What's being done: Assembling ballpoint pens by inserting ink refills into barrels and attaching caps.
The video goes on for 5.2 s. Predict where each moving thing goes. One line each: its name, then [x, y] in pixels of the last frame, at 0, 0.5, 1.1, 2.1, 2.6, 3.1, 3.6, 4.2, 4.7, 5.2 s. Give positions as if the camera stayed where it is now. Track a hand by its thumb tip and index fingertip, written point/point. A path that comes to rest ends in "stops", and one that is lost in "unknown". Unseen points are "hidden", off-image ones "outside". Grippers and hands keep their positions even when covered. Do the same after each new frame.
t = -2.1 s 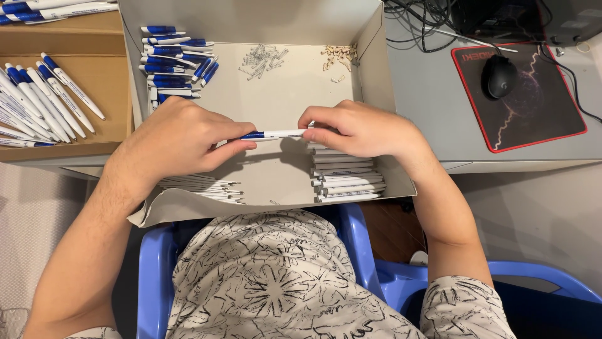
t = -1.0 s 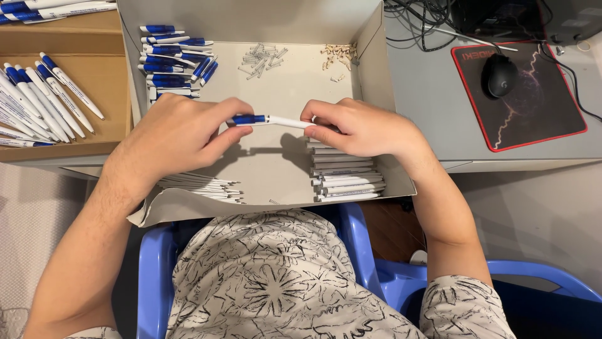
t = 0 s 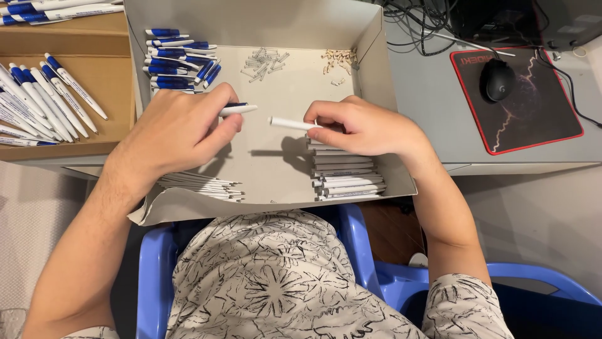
blue pen cap with white clip: [235, 108] [241, 116] [204, 122] [149, 122] [148, 123] [152, 124] [168, 125] [171, 133] [148, 131] [165, 131]
white pen barrel: [297, 124] [293, 129] [317, 120] [341, 160] [339, 183] [340, 188] [351, 188] stops
thin white ink refill: hidden [261, 139] [269, 131] [225, 120] [224, 121] [227, 122] [243, 128] [243, 131] [225, 127] [236, 124]
small metal spring: hidden hidden hidden [255, 113] [254, 114] [257, 115] [273, 125] [276, 127] hidden hidden
left hand: [233, 117]/[221, 114] [258, 151]/[231, 128] [225, 141]/[205, 134] [172, 135]/[158, 127] [173, 134]/[158, 127] [176, 138]/[163, 130] [191, 141]/[186, 133] [185, 139]/[193, 136] [164, 134]/[168, 134] [182, 139]/[184, 136]
right hand: [312, 133]/[312, 133] [309, 131]/[302, 129] [334, 122]/[327, 119] [353, 165]/[348, 156] [355, 186]/[358, 182] [356, 194]/[352, 186] [331, 151]/[326, 135] [281, 136]/[281, 111] [287, 96]/[282, 99] [258, 59]/[264, 47]

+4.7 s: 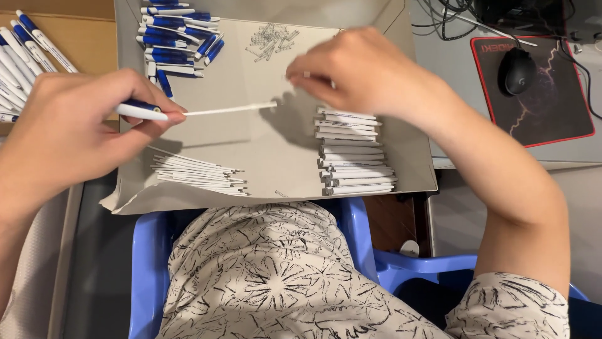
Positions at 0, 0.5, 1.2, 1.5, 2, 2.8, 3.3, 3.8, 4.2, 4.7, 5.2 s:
blue pen cap with white clip: [141, 110] [161, 111] [193, 79] [184, 80] [177, 78] [179, 83] [178, 86] [168, 77] [170, 71] [212, 79] [273, 104]
thin white ink refill: [229, 109] [241, 106] hidden hidden hidden [206, 119] hidden hidden hidden hidden hidden
left hand: [160, 114]/[164, 114] [180, 121]/[182, 118] [215, 96]/[210, 84] [208, 92]/[199, 78] [196, 91]/[183, 80] [197, 96]/[185, 85] [196, 100]/[183, 90] [179, 89]/[192, 85] [166, 83]/[191, 78] [204, 92]/[219, 60] [246, 77]/[260, 83]
right hand: [300, 79]/[294, 81] [269, 32]/[275, 18] [313, 43]/[316, 46] [348, 30]/[347, 39] [243, 150]/[269, 152] [227, 174]/[235, 175] [227, 177]/[218, 172] [268, 98]/[282, 105] [321, 55]/[323, 60] [294, 65]/[272, 69] [296, 111]/[269, 111]

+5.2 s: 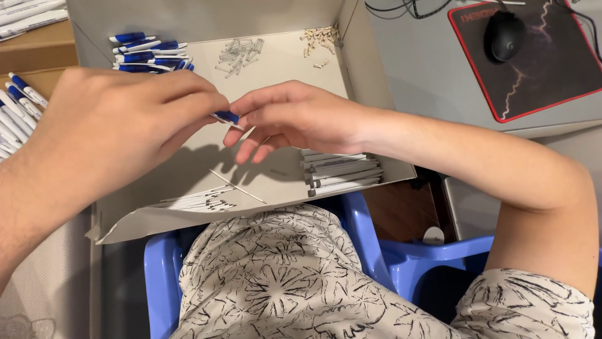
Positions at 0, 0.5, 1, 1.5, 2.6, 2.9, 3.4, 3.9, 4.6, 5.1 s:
blue pen cap with white clip: [226, 118] [227, 125] [159, 78] [144, 76] hidden hidden hidden hidden hidden hidden
blue pen cap with white clip: [20, 84] [20, 84] [20, 84] [20, 84] [20, 84] [22, 91] hidden hidden [233, 138] [222, 130]
white pen barrel with printed text: [38, 99] [38, 99] [38, 99] [38, 99] [38, 99] [52, 115] [49, 85] [153, 74] [281, 132] [270, 124]
left hand: [194, 97]/[209, 100] [187, 108]/[213, 117] [154, 75]/[144, 65] [127, 74]/[119, 81] [30, 28]/[34, 39] [35, 96]/[48, 89] [43, 85]/[38, 75] [133, 89]/[143, 73] [241, 146]/[261, 126] [224, 137]/[240, 118]
right hand: [246, 121]/[224, 125] [245, 137]/[232, 145] [299, 47]/[295, 58] [340, 26]/[333, 34] [314, 79]/[315, 91] [309, 78]/[309, 91] [306, 79]/[303, 93] [311, 75]/[305, 83] [297, 138]/[291, 140] [300, 122]/[299, 134]

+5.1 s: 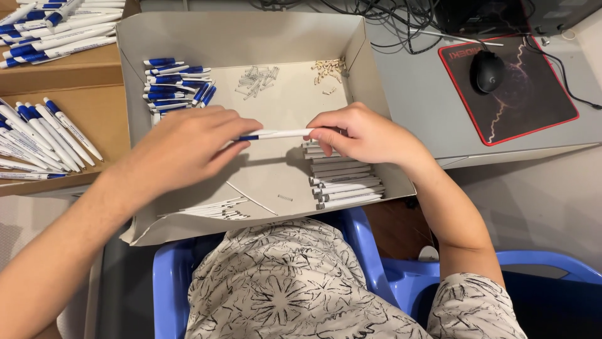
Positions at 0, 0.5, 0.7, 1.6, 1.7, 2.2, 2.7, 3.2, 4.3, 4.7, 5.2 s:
blue pen cap with white clip: [248, 137] [247, 139] [250, 138] [252, 138] [252, 136] [240, 122] [244, 143] stops
white pen barrel with printed text: [292, 133] [292, 131] [290, 131] [289, 132] [290, 130] [289, 115] [289, 136] [289, 133] stops
left hand: [243, 146]/[258, 129] [246, 144]/[249, 136] [247, 146]/[251, 134] [249, 141]/[244, 145] [248, 140]/[240, 149] [232, 126]/[223, 138] [236, 147]/[225, 155] [232, 144]/[218, 156] [232, 144]/[212, 158] stops
right hand: [313, 134]/[311, 146] [311, 134]/[306, 137] [315, 127]/[312, 140] [315, 125]/[330, 144] [316, 124]/[327, 143] [314, 120]/[315, 124] [318, 133]/[320, 138] [318, 127]/[325, 138] [320, 126]/[326, 127] [322, 121]/[328, 136] [321, 124]/[320, 133]

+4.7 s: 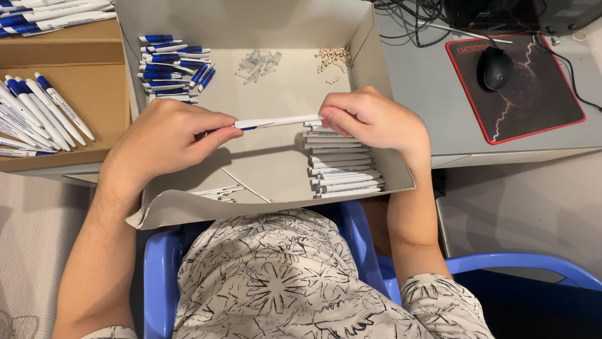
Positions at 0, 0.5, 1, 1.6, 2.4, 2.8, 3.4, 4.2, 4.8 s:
blue pen cap with white clip: [245, 125] [245, 124] [245, 124] [246, 124] [245, 124] [245, 124] [245, 123] [247, 123] [242, 106]
white pen barrel with printed text: [292, 120] [292, 118] [292, 118] [293, 118] [295, 118] [293, 118] [294, 117] [296, 120] [297, 108]
left hand: [233, 130]/[212, 144] [234, 130]/[213, 144] [234, 130]/[210, 144] [234, 130]/[216, 143] [228, 127]/[237, 129] [228, 126]/[239, 128] [228, 126]/[239, 128] [228, 126]/[241, 128] [222, 109]/[229, 120]
right hand: [325, 110]/[331, 126] [325, 113]/[323, 123] [323, 115]/[324, 120] [325, 113]/[324, 124] [325, 114]/[324, 119] [326, 109]/[323, 122] [325, 115]/[320, 115] [323, 119]/[314, 117] [328, 113]/[314, 112]

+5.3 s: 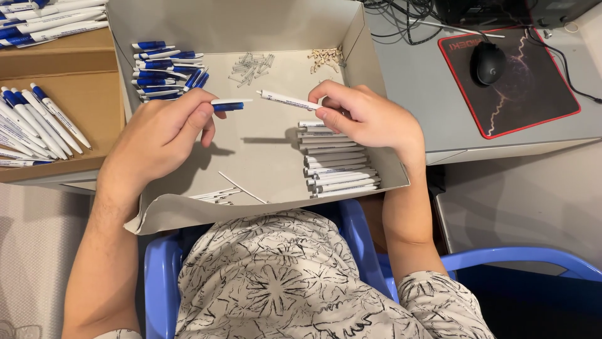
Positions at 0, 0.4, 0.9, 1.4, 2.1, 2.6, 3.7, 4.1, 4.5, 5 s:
blue pen cap with white clip: [228, 105] [221, 107] [232, 120] [236, 123] [159, 52] hidden hidden hidden hidden hidden
white pen barrel with printed text: [291, 101] [297, 96] [294, 101] [292, 103] [293, 104] [292, 104] [323, 87] [303, 107] [294, 129] [294, 137]
thin white ink refill: [259, 92] [265, 84] [261, 91] [259, 94] [259, 95] [257, 96] [291, 72] [268, 104] [259, 135] [263, 146]
left hand: [204, 105]/[218, 118] [207, 113]/[209, 112] [226, 114]/[211, 122] [227, 124]/[232, 127] [132, 48]/[151, 43] [165, 75]/[167, 61] [316, 50]/[336, 47] [256, 113]/[260, 87] [250, 147]/[246, 140] [249, 144]/[250, 144]
right hand: [323, 109]/[310, 109] [325, 109]/[320, 105] [323, 112]/[319, 109] [326, 111]/[311, 108] [322, 113]/[318, 110] [321, 113]/[318, 112] [350, 104]/[340, 106] [330, 111]/[326, 114] [322, 127]/[316, 128] [320, 129]/[310, 132]

